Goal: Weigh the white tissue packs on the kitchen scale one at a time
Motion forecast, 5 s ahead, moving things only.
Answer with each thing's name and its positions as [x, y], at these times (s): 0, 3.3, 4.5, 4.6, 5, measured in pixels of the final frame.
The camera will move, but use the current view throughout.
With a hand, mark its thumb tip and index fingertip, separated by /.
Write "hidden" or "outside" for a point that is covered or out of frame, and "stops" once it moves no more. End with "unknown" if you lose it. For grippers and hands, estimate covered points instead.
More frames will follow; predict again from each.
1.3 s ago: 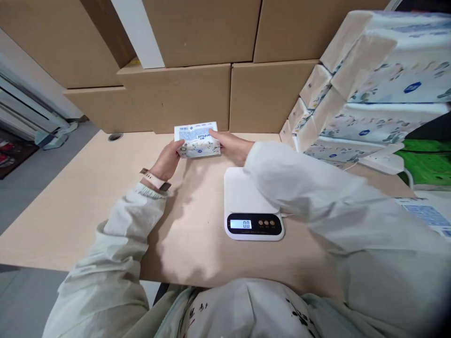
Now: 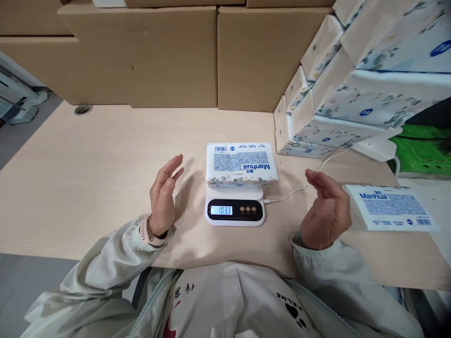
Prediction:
white Manhua tissue pack: [402, 39] [236, 164] stops
left hand: [171, 177]/[178, 159] [196, 183]/[201, 163] [176, 168]/[188, 166] stops
right hand: [322, 198]/[320, 175] [268, 189]/[273, 160] [293, 179]/[286, 172] [291, 179]/[285, 173] [292, 181]/[287, 179]

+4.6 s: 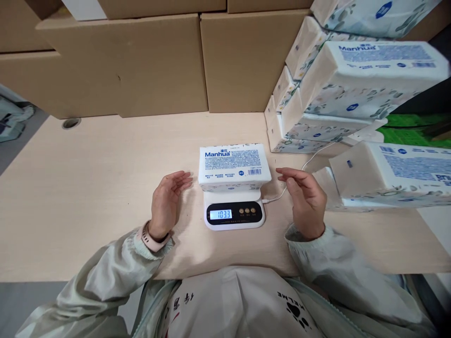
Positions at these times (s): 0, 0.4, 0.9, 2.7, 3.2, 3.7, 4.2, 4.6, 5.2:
white Manhua tissue pack: [372, 78] [372, 78] [372, 78] [365, 77] [231, 165] stops
right hand: [287, 177]/[281, 171] [288, 180]/[283, 177] [279, 174]/[271, 163] outside/[377, 76] [265, 194]/[255, 155] [301, 183]/[286, 169] [293, 185]/[287, 183] stops

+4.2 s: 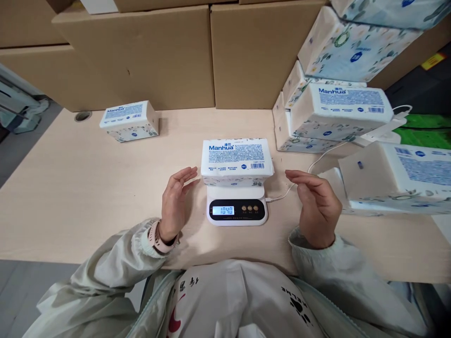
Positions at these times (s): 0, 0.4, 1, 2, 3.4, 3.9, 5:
white Manhua tissue pack: [237, 161] [237, 161] [237, 161] [237, 161] [236, 163] [184, 123] [172, 114]
left hand: [178, 179]/[190, 170] [179, 181]/[190, 170] [178, 179]/[190, 170] [177, 179]/[189, 170] [206, 182]/[201, 154] [181, 132]/[167, 113] [236, 97]/[247, 86]
right hand: [299, 184]/[292, 182] [297, 184]/[293, 181] [298, 184]/[293, 181] [298, 184]/[295, 181] [264, 178]/[269, 151] [197, 129]/[195, 105] unknown

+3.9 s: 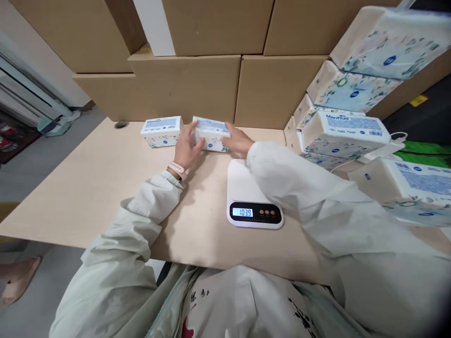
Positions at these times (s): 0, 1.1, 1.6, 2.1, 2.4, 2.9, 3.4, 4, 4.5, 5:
white Manhua tissue pack: [407, 189] [407, 189] outside [260, 168] stops
white Manhua tissue pack: [211, 134] [200, 128] stops
left hand: [212, 140]/[201, 125] [274, 114]/[277, 108] [411, 158]/[409, 132] [233, 180]/[240, 166] [204, 170]/[213, 169] [206, 171]/[215, 172] stops

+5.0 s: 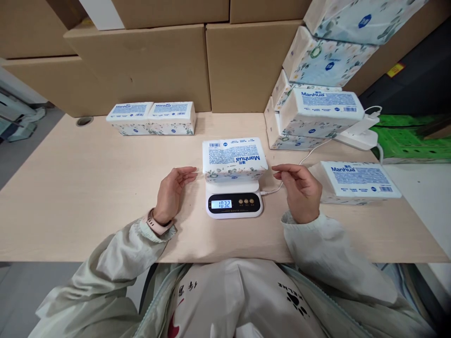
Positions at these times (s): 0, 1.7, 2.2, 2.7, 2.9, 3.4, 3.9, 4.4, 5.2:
white Manhua tissue pack: [356, 182] [356, 182] [356, 182] [329, 154] [259, 152] [237, 162] stops
white Manhua tissue pack: [234, 160] [116, 98] stops
left hand: [179, 167]/[192, 170] [83, 103]/[81, 94] [325, 192]/[331, 191] [319, 176]/[318, 149] [228, 185]/[232, 153] [176, 167]/[189, 156] [155, 161]/[172, 155] [153, 159]/[170, 159] [162, 164]/[175, 162]
right hand: [282, 171]/[276, 169] [133, 101]/[130, 98] outside [380, 194]/[359, 162] [295, 182]/[286, 145] [309, 164]/[285, 159] [317, 162]/[297, 163] [324, 163]/[303, 163] [306, 165]/[304, 167]

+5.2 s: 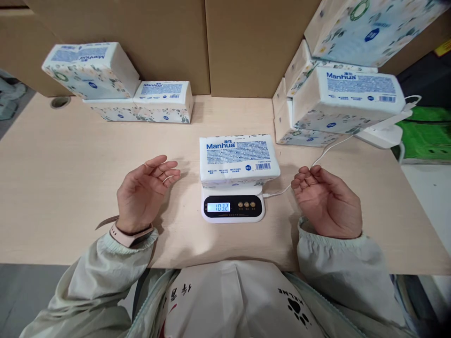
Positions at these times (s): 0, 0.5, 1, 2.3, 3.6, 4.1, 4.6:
white Manhua tissue pack: [238, 161] [238, 161] [238, 161] [238, 161] [150, 72] stops
white Manhua tissue pack: [347, 100] [347, 100] [347, 100] [347, 100] [347, 100] [347, 100] [274, 123]
left hand: [146, 161]/[163, 159] [153, 165]/[173, 164] [158, 166]/[175, 164] [159, 169]/[183, 165] [156, 85]/[139, 64] [289, 59]/[299, 81] [230, 152]/[248, 120]
right hand: [320, 167]/[317, 169] [317, 169]/[317, 171] [315, 170]/[315, 170] [308, 173]/[304, 172] unknown

